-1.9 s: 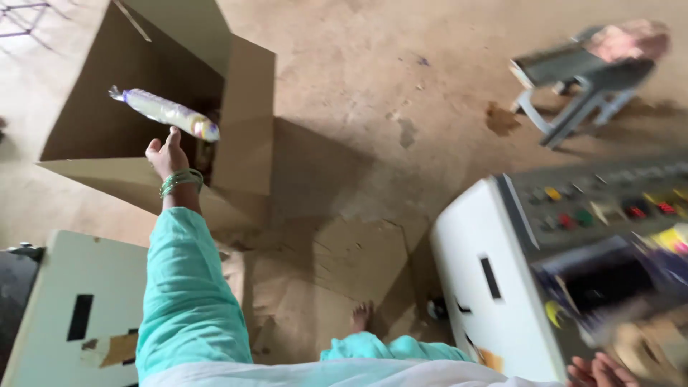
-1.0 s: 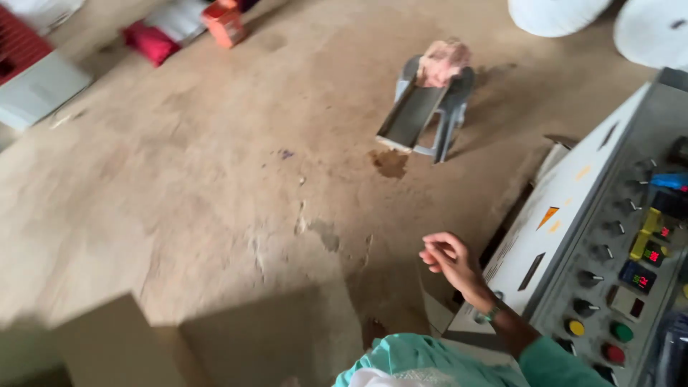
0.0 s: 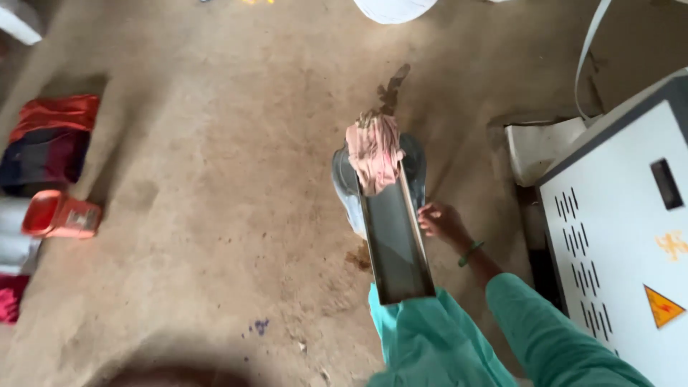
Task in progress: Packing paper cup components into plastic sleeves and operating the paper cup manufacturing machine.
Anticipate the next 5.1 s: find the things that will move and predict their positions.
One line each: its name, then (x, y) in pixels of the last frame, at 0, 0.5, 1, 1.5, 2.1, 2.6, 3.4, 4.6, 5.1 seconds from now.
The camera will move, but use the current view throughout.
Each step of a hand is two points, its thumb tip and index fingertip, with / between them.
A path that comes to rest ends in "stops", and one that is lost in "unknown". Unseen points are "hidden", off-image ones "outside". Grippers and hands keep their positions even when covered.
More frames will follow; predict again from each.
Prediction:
pink cloth: (374, 151) (374, 151) (261, 182) (231, 179) (220, 177) (236, 192) (236, 196) (217, 181) (217, 181)
stack of white paper cup blanks: hidden hidden hidden (288, 217) (286, 225) (263, 227) (266, 230) (272, 276) (394, 250)
left hand: (242, 311)/(235, 271) (303, 244)/(296, 225) (261, 208)/(262, 196) (227, 173)/(235, 173) (223, 173)/(234, 170) (246, 197)/(254, 194) (236, 199)/(243, 196) (258, 269)/(290, 239) (373, 253)/(371, 228)
right hand: (414, 214)/(413, 212) (316, 213)/(309, 202) (299, 219)/(306, 213) (276, 213)/(307, 223) (273, 218)/(308, 233) (257, 239)/(279, 207) (258, 255)/(275, 216) (266, 282)/(297, 258) (431, 237)/(425, 229)

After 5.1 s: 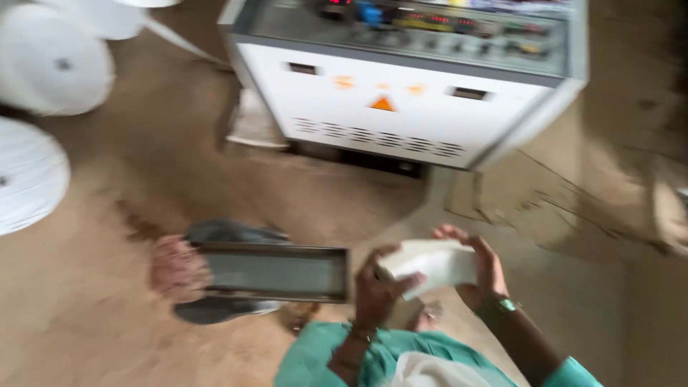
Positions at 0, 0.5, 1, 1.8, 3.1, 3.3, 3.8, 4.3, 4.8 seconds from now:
stack of white paper cup blanks: (430, 266) (532, 231) (580, 211) (647, 99) (598, 102) (585, 109) (554, 96) (589, 84) (588, 85)
left hand: (418, 278)/(398, 250) (534, 231)/(503, 206) (596, 207)/(577, 172) outside (612, 119)/(595, 89) (603, 117)/(580, 92) (585, 98)/(564, 88) (598, 93)/(602, 72) (601, 119)/(599, 108)
right hand: (462, 244)/(442, 231) (596, 189)/(558, 192) (646, 232)/(609, 168) outside/(672, 96) (662, 92)/(647, 67) (649, 99)/(644, 81) (597, 77)/(579, 68) (644, 77)/(647, 48) (631, 101)/(623, 85)

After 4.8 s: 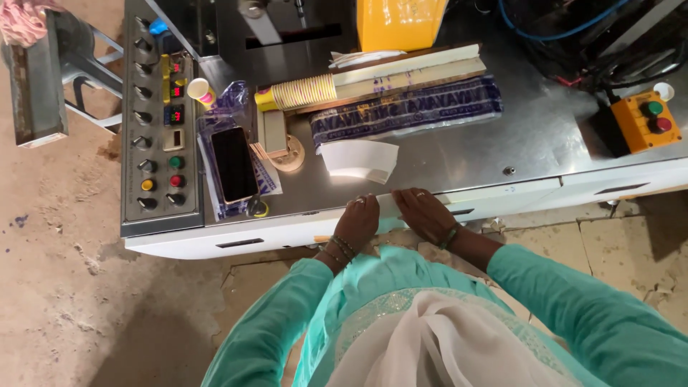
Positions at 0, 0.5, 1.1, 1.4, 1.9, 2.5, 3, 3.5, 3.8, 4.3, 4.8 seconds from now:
stack of white paper cup blanks: (387, 206) (405, 198) (448, 151) (448, 151) (448, 151) (461, 154) (448, 143) (433, 148) (443, 143) (452, 144) (452, 144)
left hand: (372, 213)/(369, 197) (371, 205)/(380, 182) (348, 169)/(342, 138) (371, 213)/(362, 188) (374, 220)/(373, 216) (342, 170)/(341, 140) (372, 207)/(370, 192) (345, 163)/(348, 140) (339, 167)/(338, 139) (379, 223)/(375, 192) (366, 192)/(368, 168)
right hand: (402, 217)/(396, 189) (433, 213)/(433, 195) (377, 175)/(378, 134) (400, 212)/(395, 178) (408, 219)/(403, 205) (410, 169)/(416, 135) (403, 212)/(396, 186) (446, 173)/(449, 148) (422, 169)/(428, 137) (406, 217)/(399, 188) (422, 193)/(420, 177)

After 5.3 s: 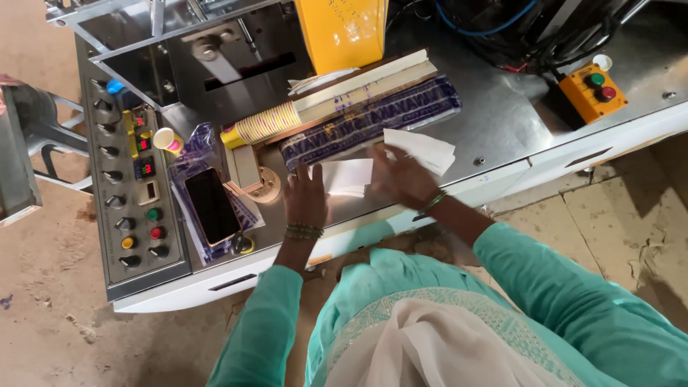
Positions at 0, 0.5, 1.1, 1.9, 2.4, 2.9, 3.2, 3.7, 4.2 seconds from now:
stack of white paper cup blanks: (421, 149) (421, 149) (404, 146) (412, 156) stops
left hand: (327, 196)/(316, 167) (362, 225)/(359, 213) (316, 180)/(314, 158) (361, 230)/(357, 216) (331, 193)/(330, 172) (335, 211)/(328, 187) (353, 227)/(348, 210) (349, 217)/(330, 205) (322, 177)/(321, 168)
right hand: (378, 187)/(378, 149) (394, 222)/(382, 200) (419, 168)/(422, 142) (383, 243)/(379, 207) (417, 187)/(418, 169) (395, 198)/(395, 161) (381, 241)/(376, 202) (391, 229)/(377, 207) (390, 228)/(376, 206)

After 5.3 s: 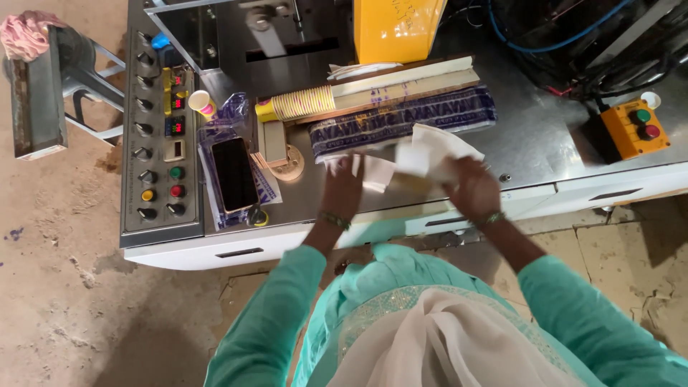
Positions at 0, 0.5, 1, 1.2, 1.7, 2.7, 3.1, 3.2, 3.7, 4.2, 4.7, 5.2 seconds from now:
stack of white paper cup blanks: (443, 149) (447, 144) (449, 148) (449, 148) (455, 152) (450, 164) (448, 157) (457, 153) (529, 161) (578, 183) (577, 184) (512, 173)
left hand: (358, 180)/(362, 155) (341, 171)/(343, 152) (374, 224)/(370, 204) (381, 215)/(379, 210) (447, 149)/(451, 136) (434, 170)/(445, 138) (445, 177)/(444, 144) (446, 176)/(446, 141) (514, 173)/(504, 145) (572, 191)/(561, 163) (565, 193)/(557, 160) (500, 180)/(525, 152)
right hand: (442, 186)/(451, 160) (421, 173)/(426, 145) (404, 226)/(400, 197) (411, 222)/(411, 207) (448, 170)/(462, 137) (453, 186)/(462, 144) (450, 171)/(452, 139) (454, 167)/(463, 133) (528, 178)/(565, 157) (594, 225)/(628, 217) (591, 209)/(634, 206) (520, 205)/(566, 167)

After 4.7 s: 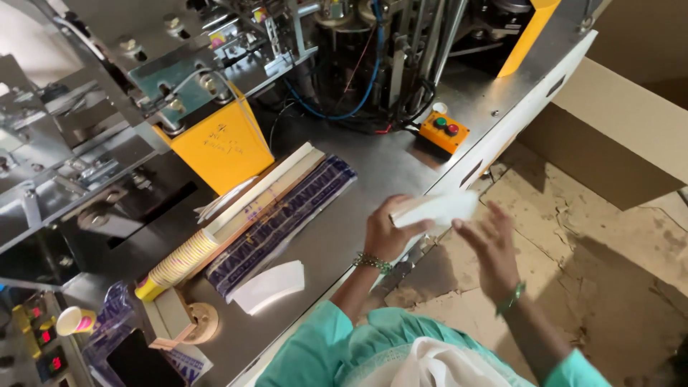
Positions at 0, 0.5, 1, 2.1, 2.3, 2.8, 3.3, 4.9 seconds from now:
stack of white paper cup blanks: (434, 211) (382, 236) (409, 233) (353, 225) (337, 231) (354, 217) (351, 216) (351, 231)
left hand: (431, 223)/(411, 199) (376, 248)/(381, 213) (396, 214)/(375, 190) (344, 239)/(338, 217) (357, 236)/(336, 214) (345, 230)/(337, 214) (355, 236)/(340, 218) (344, 244)/(329, 224)
right hand: (455, 225)/(479, 203) (404, 258)/(415, 208) (419, 250)/(424, 231) (367, 237)/(350, 211) (351, 238)/(324, 218) (371, 226)/(355, 206) (375, 226)/(369, 173) (359, 250)/(350, 205)

